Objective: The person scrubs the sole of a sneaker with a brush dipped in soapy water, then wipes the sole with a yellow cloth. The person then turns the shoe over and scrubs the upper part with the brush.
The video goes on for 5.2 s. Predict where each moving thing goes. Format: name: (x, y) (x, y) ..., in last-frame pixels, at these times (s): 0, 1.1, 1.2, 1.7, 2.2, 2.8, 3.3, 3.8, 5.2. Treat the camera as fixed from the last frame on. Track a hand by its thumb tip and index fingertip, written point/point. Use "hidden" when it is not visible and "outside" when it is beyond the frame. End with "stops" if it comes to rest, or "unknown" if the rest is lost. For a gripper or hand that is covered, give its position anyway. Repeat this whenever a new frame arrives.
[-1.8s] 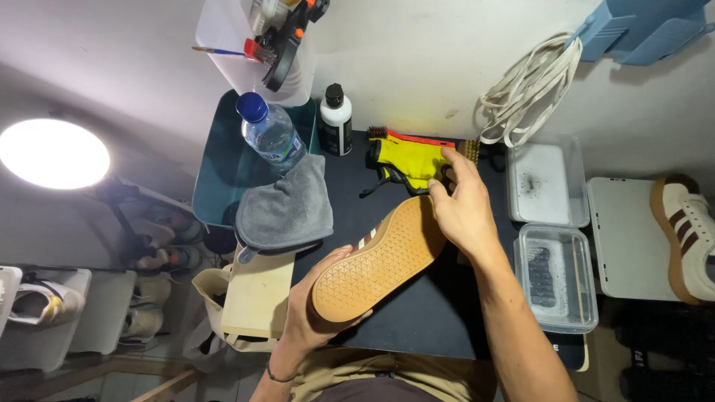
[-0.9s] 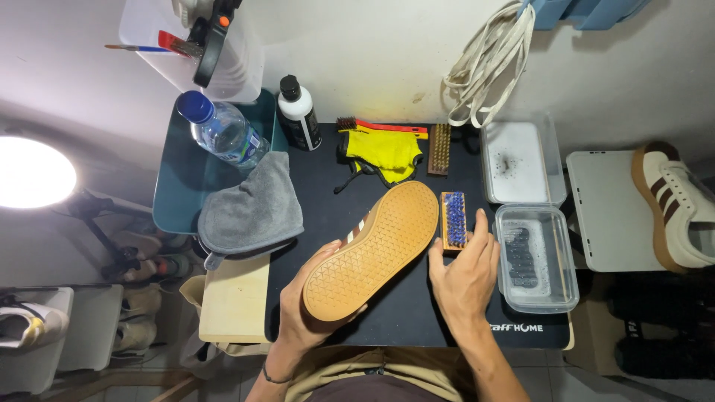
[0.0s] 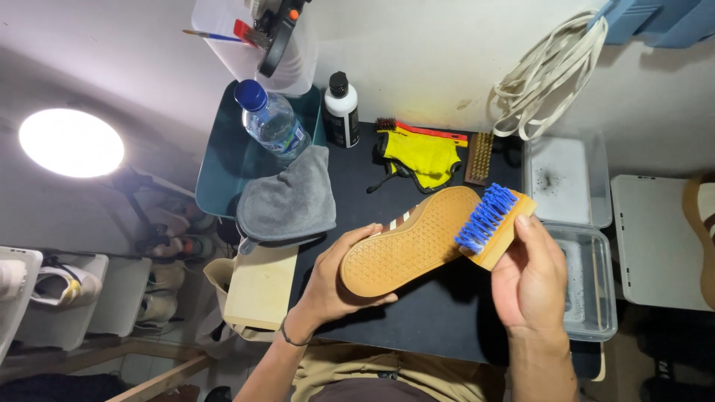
white sneaker with brown stripes and gum sole: (410, 242) (443, 251) stops
wooden brush with blue bristles: (495, 227) (579, 173) (570, 173) (560, 170) (582, 170) (595, 180) outside (628, 179) (575, 268)
left hand: (396, 302)/(375, 230) (428, 302)/(401, 240) (428, 300)/(401, 242) (430, 301)/(402, 243) (429, 302)/(401, 244) (432, 302)/(403, 244) (430, 300)/(401, 242) (430, 302)/(402, 243) (426, 305)/(401, 245)
right hand: (520, 217)/(507, 202) (583, 168)/(596, 153) (570, 173)/(590, 152) (555, 180)/(573, 160) (580, 167)/(599, 155) (595, 177)/(627, 177) outside (627, 180)/(673, 171) (565, 264)/(579, 253)

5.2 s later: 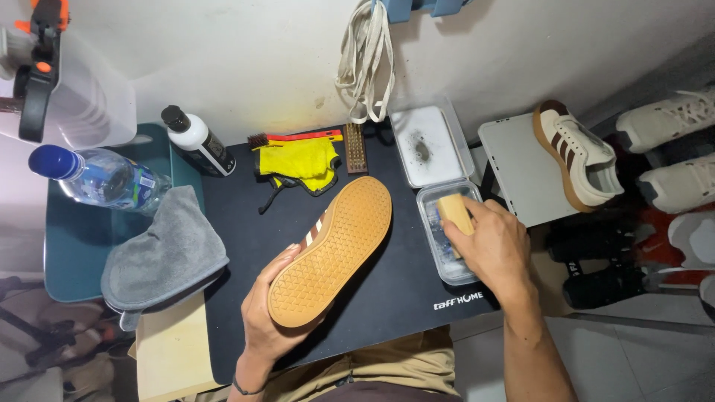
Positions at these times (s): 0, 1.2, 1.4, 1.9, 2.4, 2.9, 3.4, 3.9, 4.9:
white sneaker with brown stripes and gum sole: (332, 251) (331, 251) (331, 250) (321, 251) (319, 258) (325, 257) (324, 254) stops
wooden brush with blue bristles: (455, 220) (459, 224) (461, 222) (353, 257) (342, 265) (336, 280) (308, 308) (308, 298) (325, 266)
left hand: (334, 306)/(288, 259) (330, 308)/(287, 259) (329, 309)/(285, 258) (327, 311)/(281, 261) (310, 328)/(291, 270) (308, 319)/(295, 274) (296, 304)/(295, 274) (296, 305)/(292, 269) (317, 303)/(293, 261)
right hand: (445, 220)/(455, 205) (454, 225)/(470, 210) (454, 223)/(473, 206) (385, 260)/(346, 239) (332, 274)/(331, 245) (324, 292)/(325, 271) (290, 345)/(289, 316) (286, 332)/(286, 304) (304, 277)/(311, 252)

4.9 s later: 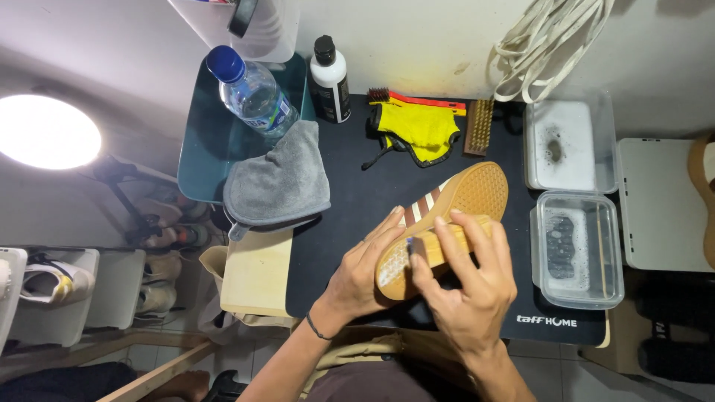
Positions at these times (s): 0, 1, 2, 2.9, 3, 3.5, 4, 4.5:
wooden brush with blue bristles: (447, 242) (438, 241) (427, 255) (446, 247) (450, 246) (461, 253) (436, 281) (415, 285)
left hand: (415, 276)/(401, 227) (418, 274)/(400, 231) (402, 266)/(400, 230) (413, 264)/(398, 224) (420, 268)/(399, 225) (423, 275)/(396, 220) (418, 274)/(394, 218) (403, 253)/(392, 217)
right hand: (419, 247)/(437, 224) (407, 253)/(411, 227) (390, 278)/(402, 250) (413, 266)/(425, 243) (415, 260)/(429, 238) (425, 259)/(440, 242) (409, 305)/(415, 285) (391, 316)/(391, 291)

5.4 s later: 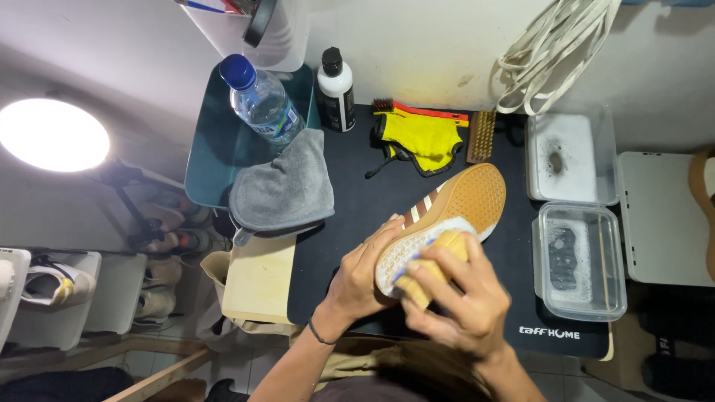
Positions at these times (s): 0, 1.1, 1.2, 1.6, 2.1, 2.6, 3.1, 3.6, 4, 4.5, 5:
white sneaker with brown stripes and gum sole: (439, 224) (434, 225) (431, 227) (427, 231) (429, 227) (428, 232) (434, 226) (429, 226) stops
wooden brush with blue bristles: (432, 267) (452, 242) (426, 275) (466, 236) (413, 285) (470, 218) (390, 270) (435, 233) (419, 266) (488, 221) (427, 255)
left hand: (419, 279)/(397, 229) (422, 284)/(393, 223) (412, 282)/(388, 223) (414, 294)/(386, 229) (407, 280)/(386, 228) (417, 296)/(389, 230) (393, 259)/(389, 233) (418, 288)/(389, 229) (404, 271)/(385, 223) (412, 288)/(388, 224) (414, 284)/(391, 222)
right hand: (406, 291)/(412, 270) (423, 265)/(429, 241) (412, 322)/(405, 287) (439, 257)/(444, 234) (390, 321)/(389, 294) (441, 225)/(448, 204) (367, 320)/(364, 280) (399, 249)/(407, 230) (394, 299)/(395, 275) (460, 231)/(462, 212) (403, 286)/(402, 269)

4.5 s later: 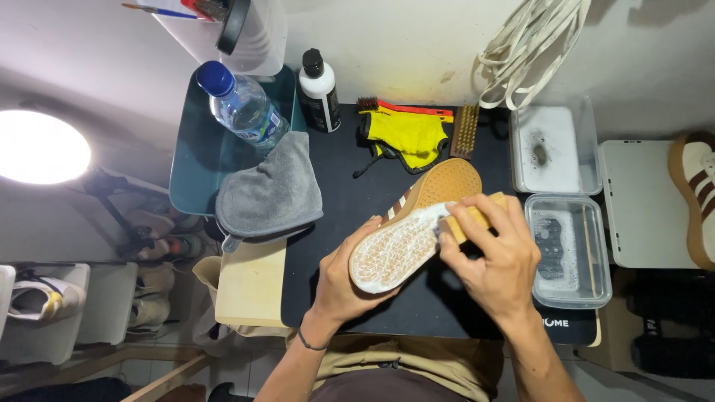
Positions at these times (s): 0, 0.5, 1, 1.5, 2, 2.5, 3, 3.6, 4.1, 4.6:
white sneaker with brown stripes and gum sole: (412, 228) (413, 224) (412, 227) (411, 227) (410, 226) (413, 221) (413, 224) (398, 253) (390, 253) (377, 256)
wooden brush with blue bristles: (473, 218) (414, 254) (464, 193) (428, 220) (439, 221) (405, 235) (438, 241) (463, 224) (443, 219) (432, 204)
left hand: (403, 286)/(376, 224) (404, 282)/(379, 222) (407, 288)/(381, 223) (402, 285)/(379, 221) (402, 286)/(377, 221) (394, 271)/(374, 223) (403, 282)/(375, 220) (383, 305)/(362, 239) (370, 303)/(356, 234) (363, 303)/(347, 237)
right hand: (446, 229)/(448, 210) (392, 285)/(391, 270) (433, 210)/(438, 188) (404, 246)/(406, 228) (405, 236)/(413, 217) (375, 264)/(384, 234) (407, 261)/(418, 250) (436, 241)/(440, 224) (417, 239)/(420, 221) (402, 227)/(402, 204)

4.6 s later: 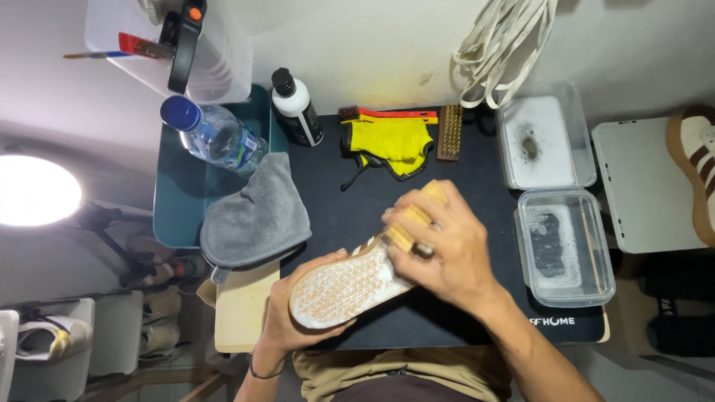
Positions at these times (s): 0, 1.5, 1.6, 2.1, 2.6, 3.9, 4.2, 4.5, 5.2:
wooden brush with blue bristles: (416, 217) (465, 210) (446, 235) (473, 223) (408, 282) (414, 236) (442, 214) (444, 215) (451, 209)
right hand: (387, 244)/(385, 219) (442, 217)/(440, 202) (420, 260)/(421, 242) (451, 234)/(450, 216) (385, 314)/(385, 294) (385, 258)/(387, 235) (424, 222)/(423, 201) (423, 225)/(424, 207) (436, 216)/(434, 197)

